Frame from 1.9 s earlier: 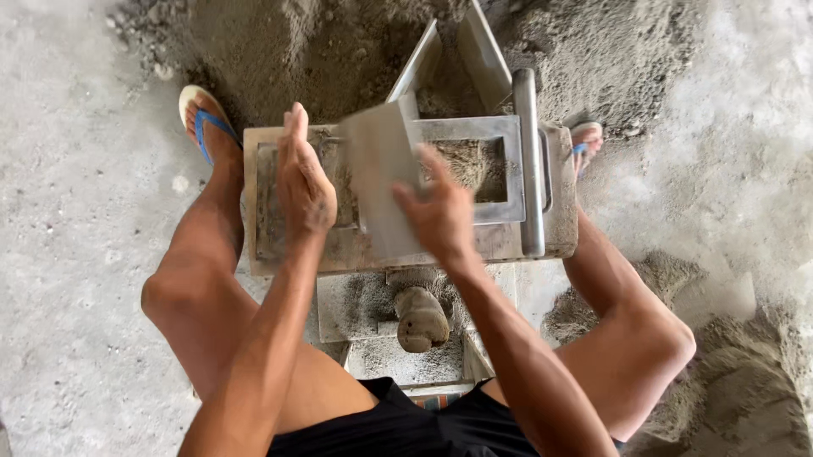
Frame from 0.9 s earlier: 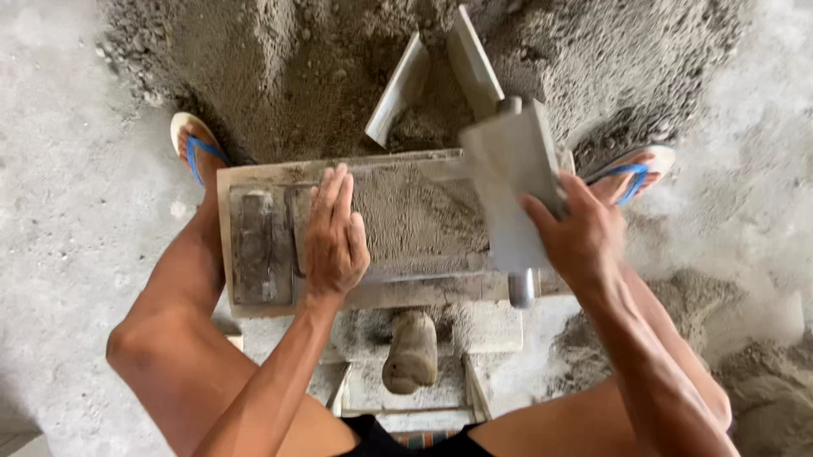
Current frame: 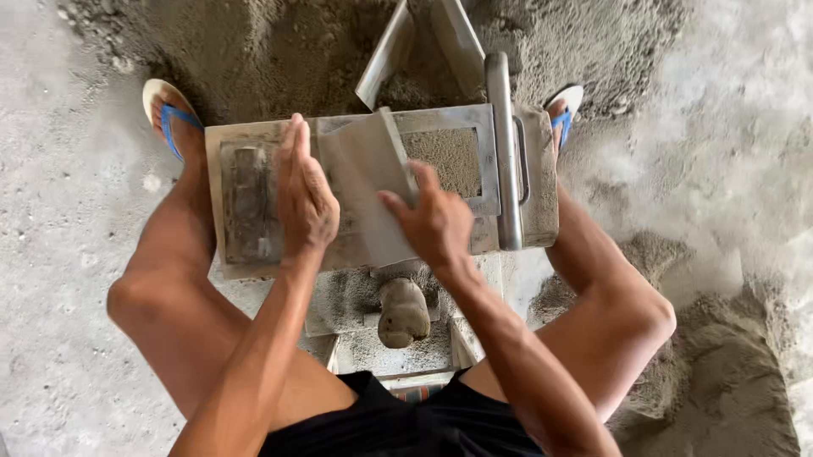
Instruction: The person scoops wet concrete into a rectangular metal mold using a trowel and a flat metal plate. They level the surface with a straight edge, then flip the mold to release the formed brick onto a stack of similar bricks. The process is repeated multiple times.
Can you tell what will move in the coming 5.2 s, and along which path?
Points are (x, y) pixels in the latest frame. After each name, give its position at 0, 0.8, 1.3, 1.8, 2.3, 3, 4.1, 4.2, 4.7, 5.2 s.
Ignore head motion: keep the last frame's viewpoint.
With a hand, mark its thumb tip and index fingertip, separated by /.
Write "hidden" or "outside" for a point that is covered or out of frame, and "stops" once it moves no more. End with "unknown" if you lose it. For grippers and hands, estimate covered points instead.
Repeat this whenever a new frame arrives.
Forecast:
flat metal leveling plate: (372, 188) (526, 171) outside outside (638, 380) stops
metal press lid with grip: (250, 203) (250, 203) (250, 203) (250, 203) (250, 203) (253, 180) (414, 162) (410, 164) (407, 167) (401, 161)
steel pipe: (504, 151) (504, 151) (504, 151) (504, 151) (504, 151) (504, 151) (494, 163) (494, 190) (516, 145) (430, 195)
left hand: (315, 174)/(309, 134) (361, 161)/(358, 125) (667, 249)/(689, 218) (782, 410)/(747, 403) (473, 181)/(476, 161) (271, 178)/(235, 176) (445, 188)/(429, 148) (447, 187)/(431, 139) (439, 191)/(415, 139) (393, 212)/(367, 141)
right hand: (382, 208)/(410, 182) (515, 168)/(546, 154) (808, 367)/outside outside (562, 215)/(572, 187) (532, 180)/(539, 170) (515, 198)/(514, 186) (509, 230)/(513, 209) (509, 132)/(500, 148) (406, 176)/(418, 201)

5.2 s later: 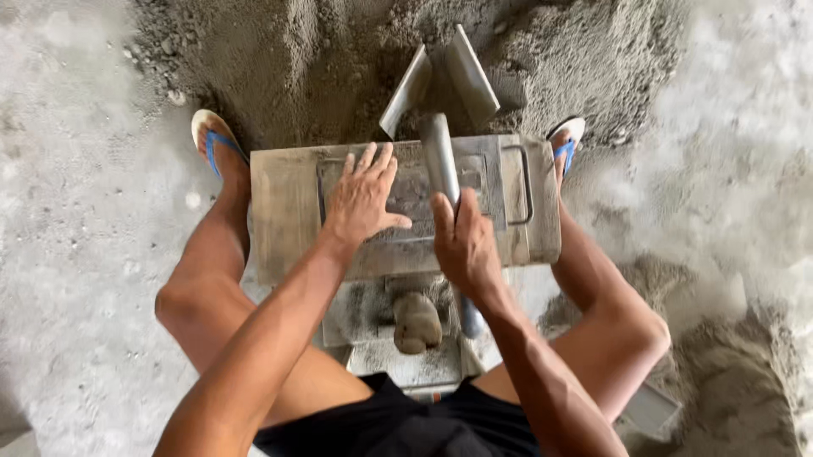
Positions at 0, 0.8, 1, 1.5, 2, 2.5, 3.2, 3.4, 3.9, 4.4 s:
rectangular metal mold with handles: (426, 190) (426, 190) (426, 190) (426, 190) (426, 190) (428, 204) (420, 186) (412, 147) (438, 348) (425, 316)
metal press lid with grip: (422, 187) (422, 187) (422, 187) (422, 187) (422, 187) (428, 204) (420, 183) (411, 146) (438, 362) (446, 405)
steel pipe: (452, 222) (442, 233) (450, 234) (453, 240) (535, 232) (535, 198) stops
gray concrete brick: hidden hidden hidden hidden hidden hidden (422, 199) (423, 224) (424, 284) (426, 341)
left hand: (417, 238)/(394, 172) (414, 238)/(395, 174) (411, 239)/(397, 175) (411, 237)/(396, 175) (377, 165)/(352, 152) (334, 167)/(335, 180) (323, 196)/(331, 211) (337, 100)/(328, 117) (346, 301)/(346, 317) (356, 299)/(360, 307)
right hand: (433, 206)/(442, 228) (430, 206)/(431, 233) (434, 207)/(436, 234) (432, 208)/(434, 236) (523, 198)/(516, 227) (535, 193)/(548, 180) (483, 113)/(478, 121) (503, 129)/(498, 134) (535, 306)/(527, 306) (501, 298)/(493, 309)

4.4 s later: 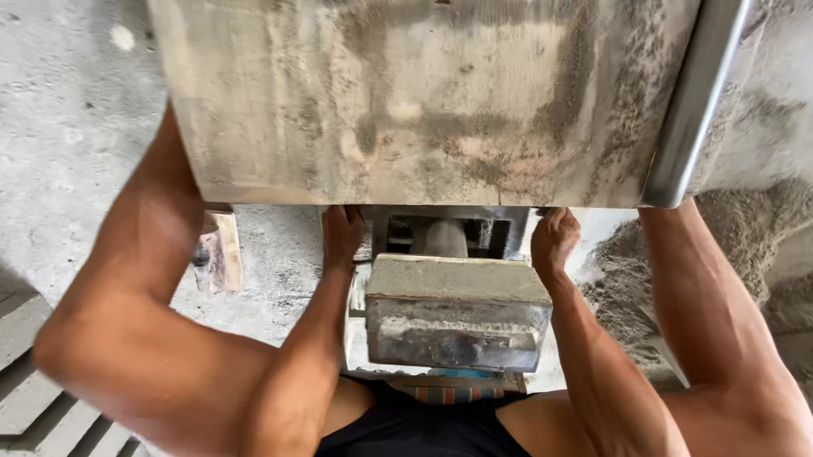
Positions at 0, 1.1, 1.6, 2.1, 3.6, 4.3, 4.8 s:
metal press lid with grip: (457, 335) (497, 396) (216, 129) (167, 128) hidden hidden hidden
left hand: (351, 205)/(357, 215) (488, 403)/(492, 350) (269, 131)/(204, 108) (250, 174)/(219, 155) unknown
right hand: (556, 216)/(540, 228) outside/(553, 418) (241, 97)/(200, 48) (387, 171)/(350, 126) unknown

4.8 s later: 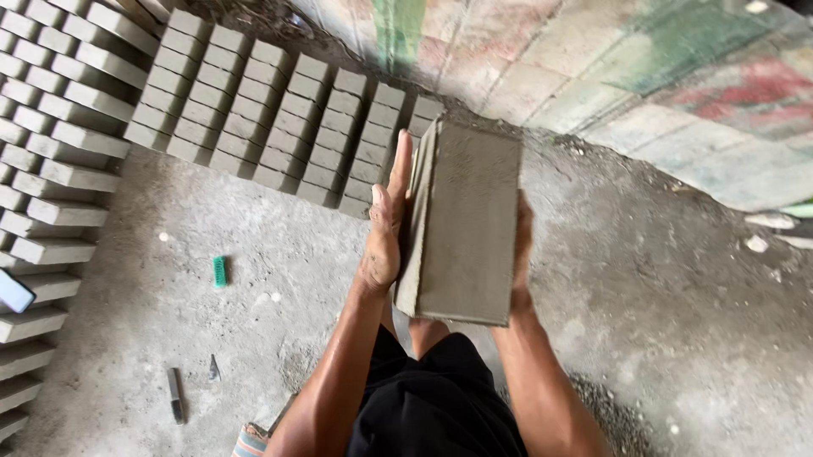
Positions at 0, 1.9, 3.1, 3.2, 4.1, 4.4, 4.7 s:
gray concrete brick: (464, 222) (420, 182) (403, 141) (403, 141) hidden hidden hidden
black rectangular base plate: (406, 241) (413, 198) (383, 156) (376, 146) (292, 388) outside outside
left hand: (380, 196)/(409, 140) (400, 155)/(402, 153) (341, 153)/(345, 150) (331, 169)/(326, 160) (334, 437)/(339, 420) outside outside
right hand: (538, 193)/(479, 198) (440, 181)/(435, 189) (387, 126)/(399, 123) (376, 109)/(393, 105) (279, 385)/(264, 373) outside outside

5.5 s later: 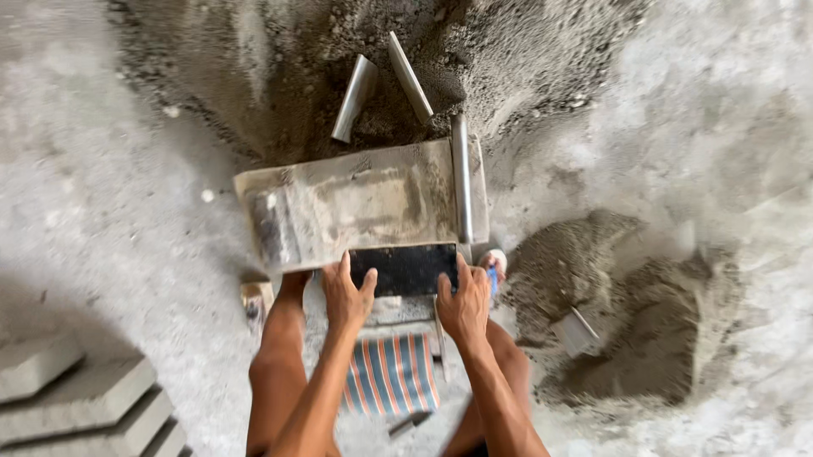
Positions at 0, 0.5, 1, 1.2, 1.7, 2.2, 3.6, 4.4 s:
metal scraper with rolled edge: (354, 98) (354, 98) (354, 98) (354, 98) (354, 98) (354, 98) (354, 98) outside
wide metal scraper with rolled edge: (409, 79) (409, 79) (409, 79) (409, 79) (409, 79) (409, 79) (409, 79) outside
rectangular metal mold with handles: (397, 275) (397, 275) (397, 275) (397, 275) (397, 275) (397, 275) (374, 199) hidden
black rectangular base plate: (403, 269) (396, 193) (382, 204) stops
left hand: (374, 281)/(345, 263) (378, 195)/(344, 181) (359, 207)/(327, 192) (359, 214)/(328, 197) (340, 238)/(331, 245) (344, 287)/(340, 273) (284, 192)/(294, 197) outside
right hand: (444, 284)/(457, 261) (421, 191)/(435, 171) (407, 205)/(419, 183) (407, 210)/(418, 190) (419, 219)/(421, 219) (437, 280)/(447, 272) (456, 171)/(450, 181) outside

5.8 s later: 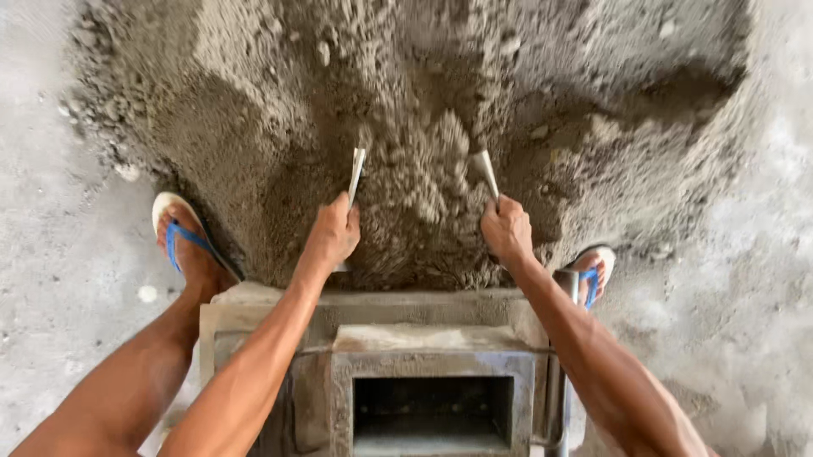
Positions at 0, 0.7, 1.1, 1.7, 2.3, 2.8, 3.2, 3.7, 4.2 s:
metal scraper with rolled edge: (352, 203) (369, 255) (400, 405) (423, 431) (356, 286) (284, 430) (348, 456) outside outside
wide metal scraper with rolled edge: (488, 190) (542, 225) (573, 359) outside (526, 322) (406, 332) outside outside outside
left hand: (355, 219)/(354, 215) (361, 271)/(364, 259) (366, 401)/(369, 386) (392, 425)/(413, 392) (352, 291)/(346, 262) (286, 414)/(269, 372) outside/(334, 434) outside/(366, 446) outside/(450, 421)
right hand: (486, 214)/(481, 221) (534, 264)/(535, 236) (546, 385)/(554, 352) outside (538, 307)/(537, 310) (411, 324)/(409, 313) outside outside outside

